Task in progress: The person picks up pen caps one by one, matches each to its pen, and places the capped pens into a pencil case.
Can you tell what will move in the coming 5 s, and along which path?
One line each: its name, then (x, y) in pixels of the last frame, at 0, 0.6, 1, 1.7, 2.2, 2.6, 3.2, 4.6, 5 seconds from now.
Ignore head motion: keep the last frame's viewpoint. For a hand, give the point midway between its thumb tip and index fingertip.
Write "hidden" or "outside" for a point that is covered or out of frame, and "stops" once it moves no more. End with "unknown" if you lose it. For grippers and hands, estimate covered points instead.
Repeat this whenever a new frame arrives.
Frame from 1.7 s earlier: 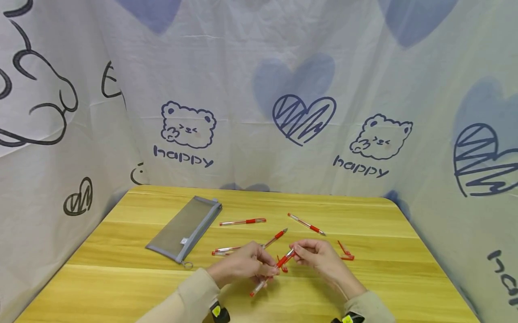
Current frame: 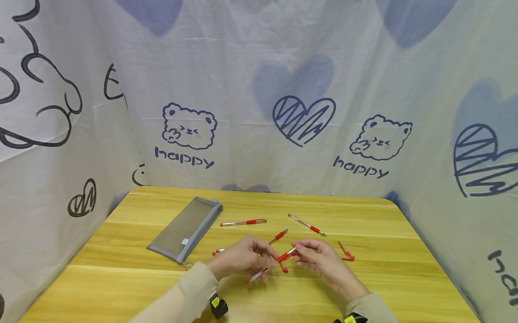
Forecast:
red gel pen: (272, 266) (271, 264) (270, 263) (265, 250) (253, 239) (248, 235) (244, 231) (246, 227) (246, 227)
left hand: (275, 257) (274, 255) (274, 255) (268, 245) (256, 234) (251, 231) (248, 228) (248, 234) (248, 239)
right hand: (290, 242) (289, 241) (290, 240) (301, 241) (308, 241) (317, 242) (329, 243) (342, 245) (344, 247)

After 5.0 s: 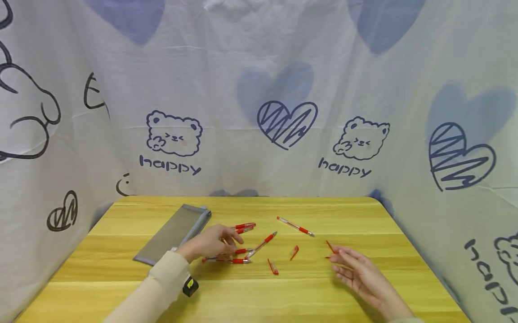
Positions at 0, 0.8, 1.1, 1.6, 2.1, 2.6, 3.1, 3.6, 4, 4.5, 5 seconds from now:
right hand: (331, 246) (339, 244) (339, 243) (341, 243) (341, 242) (342, 242) (343, 242) (345, 242) (344, 242) (341, 241) (333, 247)

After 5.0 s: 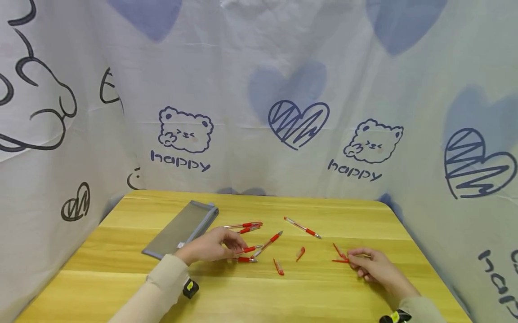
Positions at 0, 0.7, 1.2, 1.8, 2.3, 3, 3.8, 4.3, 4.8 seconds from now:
red gel pen: (238, 251) (237, 255) (234, 255) (233, 256) (234, 258) (236, 259) (242, 264) (246, 266) (250, 265)
red pen cap: (341, 261) (339, 261) (339, 261) (339, 259) (341, 261) (337, 259) (326, 259) (318, 260) (313, 260)
left hand: (241, 247) (240, 250) (237, 251) (236, 252) (237, 253) (239, 254) (246, 259) (250, 260) (254, 261)
right hand: (340, 250) (338, 254) (337, 255) (339, 257) (341, 259) (335, 258) (324, 251) (317, 251) (313, 251)

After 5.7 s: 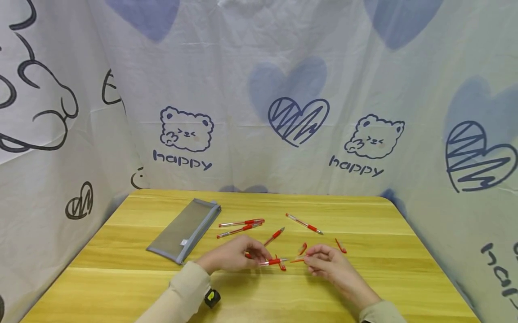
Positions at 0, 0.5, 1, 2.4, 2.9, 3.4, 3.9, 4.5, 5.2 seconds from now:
red gel pen: (261, 264) (264, 264) (268, 264) (271, 269) (276, 275) (278, 276) (272, 268) (250, 245) (241, 238)
red pen cap: (298, 260) (292, 263) (290, 261) (289, 259) (290, 258) (292, 258) (288, 254) (266, 233) (256, 228)
left hand: (264, 258) (266, 259) (270, 258) (274, 264) (280, 268) (283, 269) (274, 260) (254, 239) (246, 234)
right hand: (301, 251) (294, 254) (293, 254) (292, 248) (291, 246) (291, 246) (290, 243) (301, 243) (312, 245)

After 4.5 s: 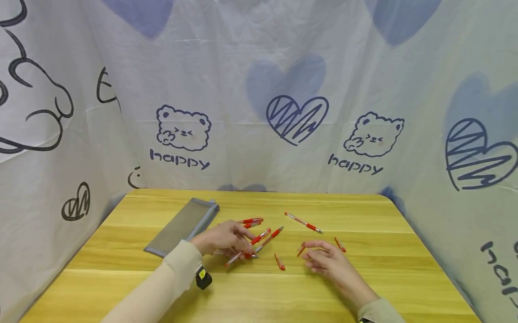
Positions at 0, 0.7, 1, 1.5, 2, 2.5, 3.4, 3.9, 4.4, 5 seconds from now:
red gel pen: (248, 246) (240, 238) (239, 237) (245, 240) stops
red pen cap: (265, 233) (255, 228) (254, 229) (259, 235) stops
left hand: (252, 239) (244, 234) (242, 231) (241, 225) (244, 230) (245, 235) (244, 242) (240, 245) (240, 249) (241, 253)
right hand: (301, 243) (311, 244) (312, 245) (312, 244) (313, 243) (316, 241) (325, 235) (341, 232) stops

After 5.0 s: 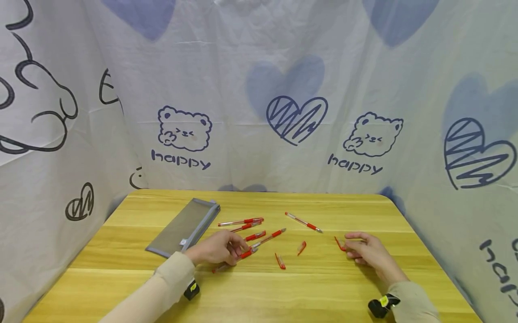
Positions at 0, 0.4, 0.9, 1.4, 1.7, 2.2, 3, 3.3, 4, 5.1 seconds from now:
red gel pen: (236, 259) (235, 259) (236, 260) (236, 261) (236, 261) (236, 260) (238, 259) (239, 258) (246, 257) (252, 256)
red pen cap: (340, 244) (340, 244) (338, 244) (336, 243) (335, 243) (336, 243) (332, 247) (326, 248) (319, 252) (307, 251)
left hand: (242, 252) (240, 254) (240, 256) (240, 256) (240, 256) (241, 255) (244, 253) (245, 253) (253, 251) (259, 251)
right hand: (339, 235) (337, 236) (335, 240) (334, 242) (334, 243) (335, 244) (330, 243) (326, 244) (318, 247) (309, 246)

